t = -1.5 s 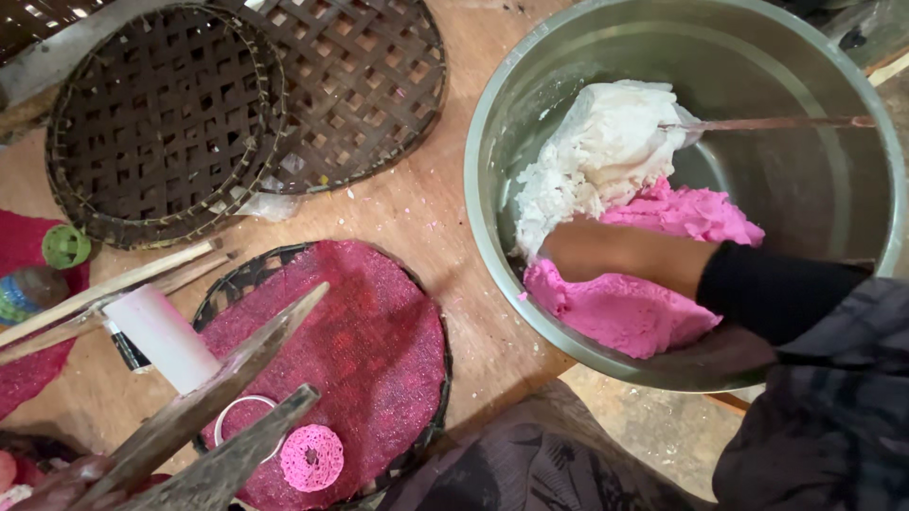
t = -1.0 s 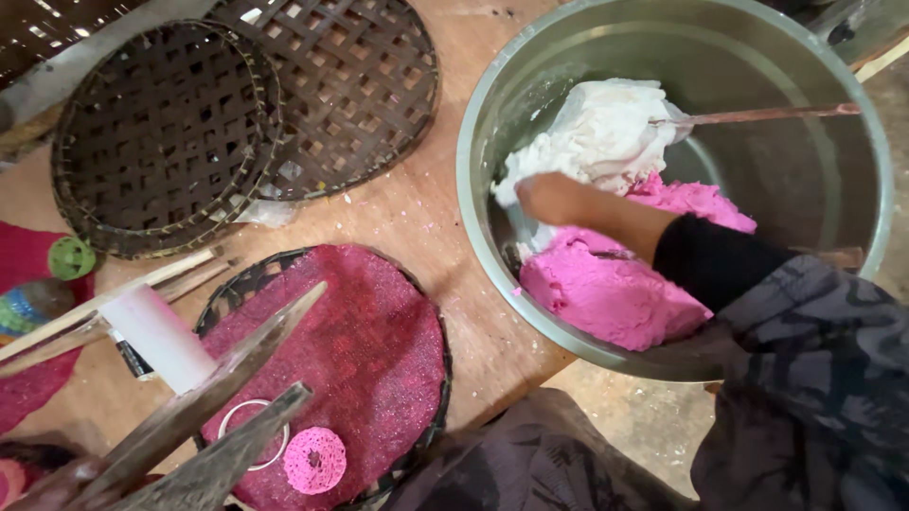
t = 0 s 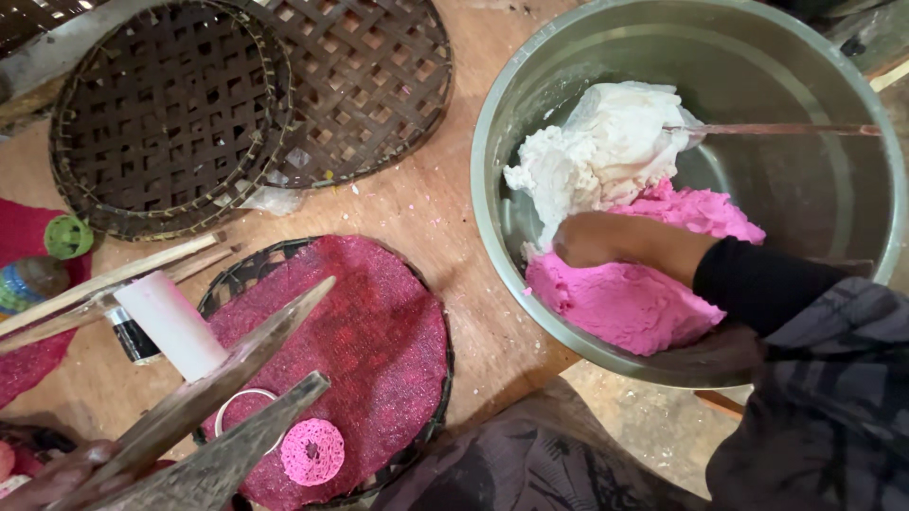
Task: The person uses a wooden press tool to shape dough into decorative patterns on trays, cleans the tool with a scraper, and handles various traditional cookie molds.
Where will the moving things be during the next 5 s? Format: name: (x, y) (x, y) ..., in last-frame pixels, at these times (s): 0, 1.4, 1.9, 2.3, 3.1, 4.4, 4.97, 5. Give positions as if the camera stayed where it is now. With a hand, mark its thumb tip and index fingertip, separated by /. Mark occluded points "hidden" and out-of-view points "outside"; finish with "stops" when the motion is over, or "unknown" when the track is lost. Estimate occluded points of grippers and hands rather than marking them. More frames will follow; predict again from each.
wooden-handled dough scraper: (656, 270) (656, 270) (656, 270) (656, 270) (656, 270) (656, 270) (730, 277) (736, 283)
right hand: (565, 248)/(571, 251) (567, 231)/(571, 228) (606, 242)/(597, 244) (543, 285)/(538, 277) (579, 244)/(574, 245) (559, 145)/(579, 151) (697, 268)/(725, 256) (700, 269)/(724, 260)

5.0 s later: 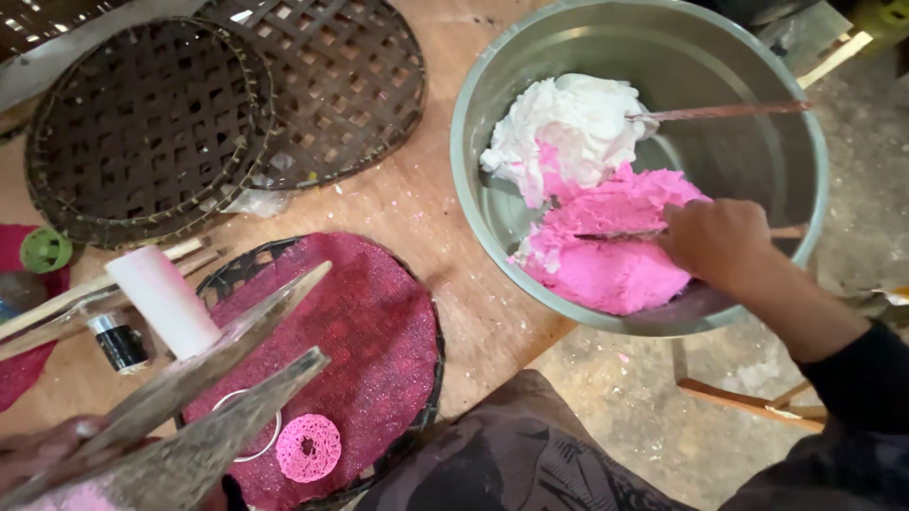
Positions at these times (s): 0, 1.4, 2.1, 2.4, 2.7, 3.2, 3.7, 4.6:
wooden plunger with white cylinder: hidden (232, 328) (347, 232) (290, 247) (146, 320) (69, 390) (102, 375) (214, 407)
wooden press with dough barrel: hidden (239, 450) (425, 285) (358, 287) (228, 343) (250, 376) (215, 386) outside
wooden-handled dough scraper: (689, 234) (648, 261) (715, 277) (518, 311) (394, 397) (312, 405) (379, 379) (709, 219)
right hand: (662, 239)/(684, 229) (609, 262)/(600, 253) (743, 283)/(735, 253) (564, 291)/(544, 254) (459, 360)/(443, 325) (409, 359)/(383, 320) (436, 368)/(441, 354) (735, 225)/(731, 220)

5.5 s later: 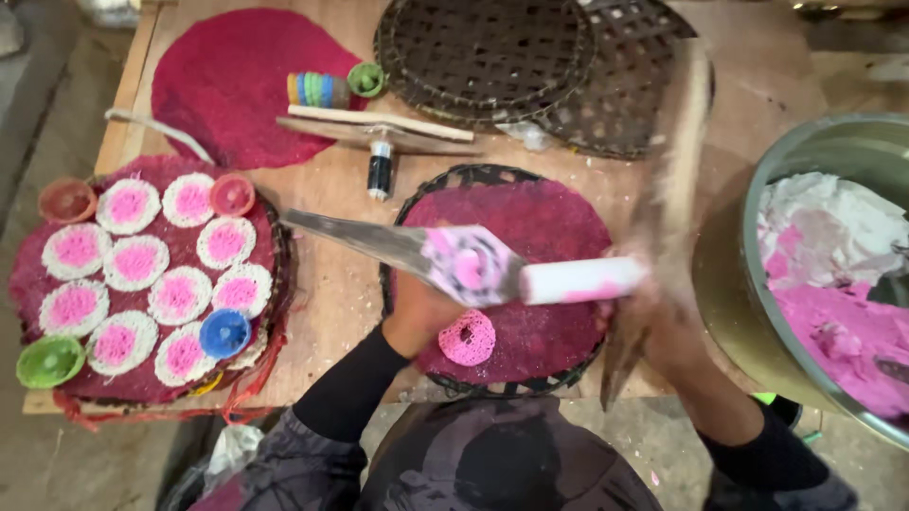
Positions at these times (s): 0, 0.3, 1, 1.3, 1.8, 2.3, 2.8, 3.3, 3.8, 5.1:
wooden plunger with white cylinder: (656, 263) (535, 276) (460, 228) (459, 237) (423, 264) (434, 261) (415, 253) (418, 262) (396, 230) (326, 239)
wooden press with dough barrel: (466, 264) (478, 307) (424, 270) (410, 282) (390, 293) (414, 294) (402, 286) (390, 278) (376, 269) (326, 283)
left hand: (490, 277)/(472, 244) (501, 338)/(488, 309) (441, 299)/(415, 235) (200, 245)/(282, 171) (248, 241)/(283, 261) (275, 243)/(304, 262) (261, 225)/(285, 252) (272, 234)/(296, 250) (419, 262)/(393, 220) (365, 255)/(339, 236)
right hand: (622, 290)/(610, 258) (547, 355)/(569, 255) (532, 276)/(505, 293) (515, 252)/(508, 282) (485, 274)/(496, 281) (490, 265)/(509, 285) (469, 266)/(497, 263) (484, 269)/(519, 279) (470, 251)/(455, 270) (441, 272)/(435, 260)

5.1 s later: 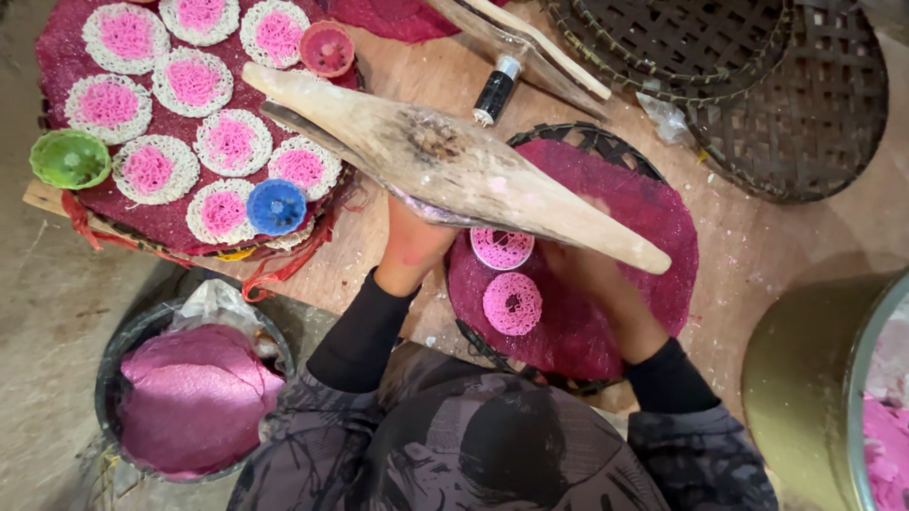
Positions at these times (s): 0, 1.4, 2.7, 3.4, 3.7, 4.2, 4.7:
wooden plunger with white cylinder: (443, 159) (430, 155) (400, 177) (415, 192) (426, 220) (421, 213) (448, 254)
wooden press with dough barrel: (423, 207) (418, 208) (395, 225) hidden hidden hidden hidden
white ring mold: (501, 241) (501, 241) (501, 245) (525, 318) stops
woven tray with red mesh liner: (571, 255) (571, 255) (571, 255) (571, 255) (571, 255) (560, 272) (561, 276)
left hand: (479, 197)/(457, 162) (479, 196)/(456, 163) (450, 203)/(417, 164) (459, 212)/(435, 178) (395, 207)/(433, 183) (465, 230)/(444, 199) (487, 276)/(475, 245)

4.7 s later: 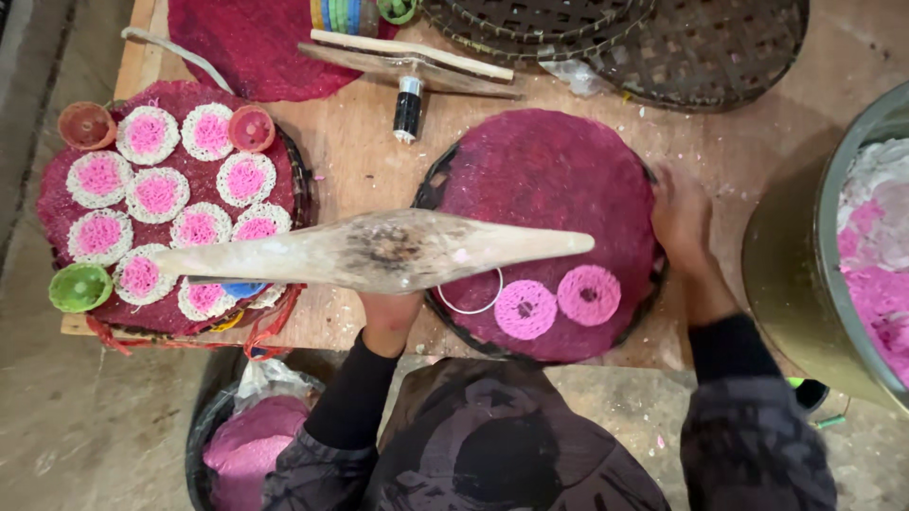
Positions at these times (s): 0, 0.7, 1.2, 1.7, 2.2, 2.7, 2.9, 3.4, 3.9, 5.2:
wooden plunger with white cylinder: (386, 251) (510, 268) (612, 250) (673, 300) (608, 206) (558, 287) (560, 302) (543, 226) (457, 136) (583, 142)
wooden press with dough barrel: hidden (465, 245) (547, 266) (512, 264) (462, 271) (420, 216) (423, 197) (368, 195) (363, 212) (546, 235)
woven tray with red mesh liner: (540, 237) (541, 216) stops
left hand: (431, 259)/(409, 235) (531, 292)/(519, 244) (521, 304)/(521, 272) (503, 294)/(491, 271) (499, 256)/(515, 209) (467, 245)/(460, 212) (463, 240)/(465, 212) (437, 225)/(432, 207) (384, 133)/(402, 154) (528, 177)/(540, 158)
right hand: (659, 185)/(661, 169) (585, 277)/(583, 217) (586, 234)/(605, 194) (669, 279)/(709, 252) (740, 218)/(701, 214) (596, 294)/(582, 267) (593, 307)/(585, 308) outside outside (903, 334)/outside

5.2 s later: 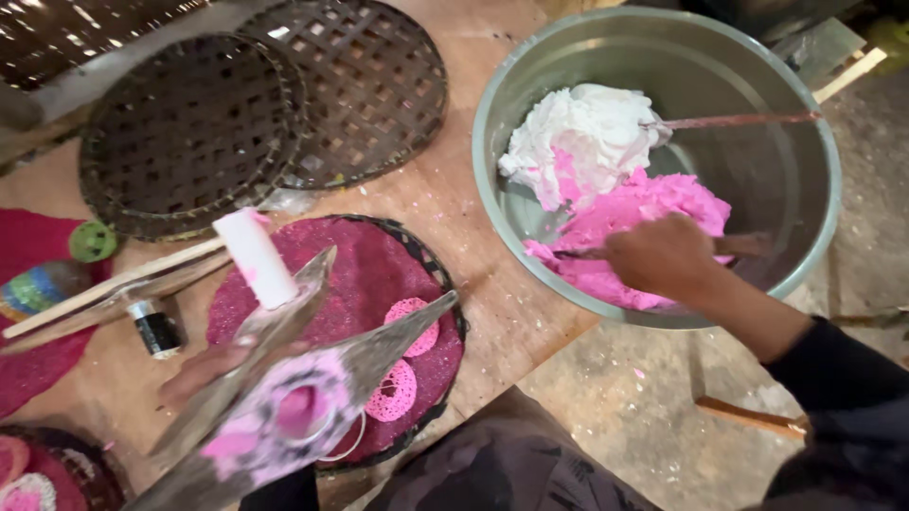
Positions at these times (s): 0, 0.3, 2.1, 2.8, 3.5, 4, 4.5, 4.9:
wooden plunger with white cylinder: (270, 315) (254, 312) (228, 498) (377, 347) (298, 429) (299, 438) (327, 435) (343, 429)
wooden press with dough barrel: (298, 409) (343, 351) outside (251, 490) (297, 466) (297, 481) (315, 480) (339, 471)
wooden-handled dough scraper: (653, 250) (621, 244) (652, 267) (652, 267) (652, 267) hidden hidden hidden
left hand: (232, 388)/(245, 354) (323, 322)/(287, 316) outside/(104, 494) (289, 474)/(246, 461) (348, 472)/(321, 444) outside outside outside
right hand: (617, 251)/(633, 259) (643, 257)/(645, 246) unknown

